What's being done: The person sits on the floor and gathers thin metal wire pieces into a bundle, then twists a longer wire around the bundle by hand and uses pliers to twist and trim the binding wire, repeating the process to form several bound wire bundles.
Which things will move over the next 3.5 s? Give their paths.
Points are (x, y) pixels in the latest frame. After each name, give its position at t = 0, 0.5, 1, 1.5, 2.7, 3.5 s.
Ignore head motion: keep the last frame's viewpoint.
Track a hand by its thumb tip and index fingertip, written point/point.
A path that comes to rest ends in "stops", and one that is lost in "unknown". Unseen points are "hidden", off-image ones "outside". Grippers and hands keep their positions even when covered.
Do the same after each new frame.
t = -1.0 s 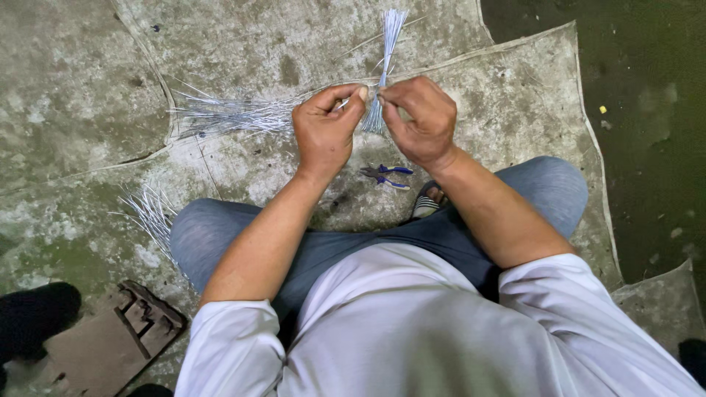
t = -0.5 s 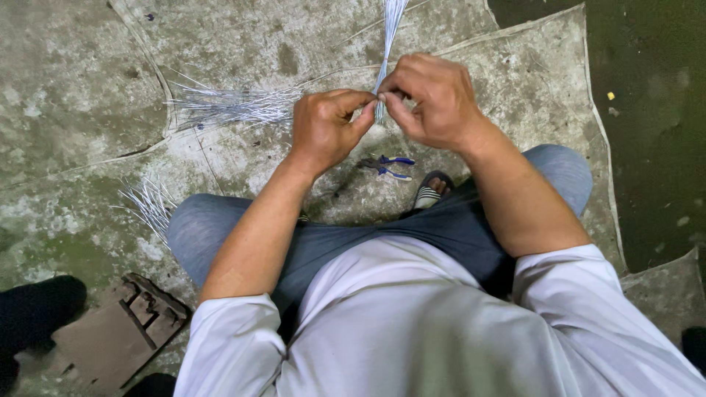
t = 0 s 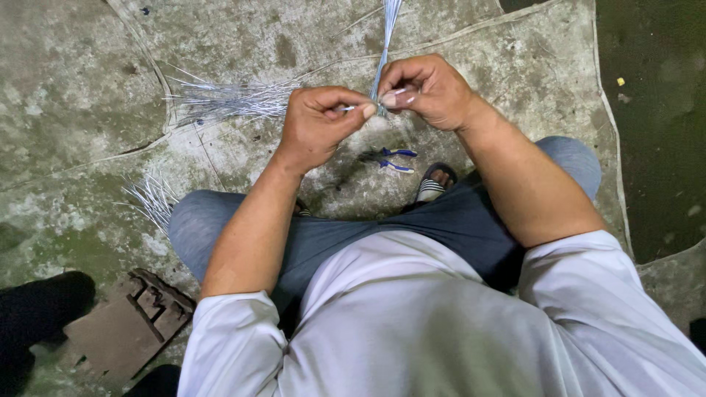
thin metal binding wire: (376, 104) (366, 83) (378, 106) (373, 108) (371, 94) (371, 99)
left hand: (368, 112)/(370, 107) (355, 84)/(356, 75) (373, 114)/(372, 105) (366, 113)/(368, 110) (367, 101)/(365, 93) (365, 103)/(364, 106)
right hand: (386, 102)/(382, 98) (374, 90)/(372, 87) (386, 101)/(390, 96) (383, 106)/(378, 107) (378, 98)/(386, 93) (378, 106)/(380, 90)

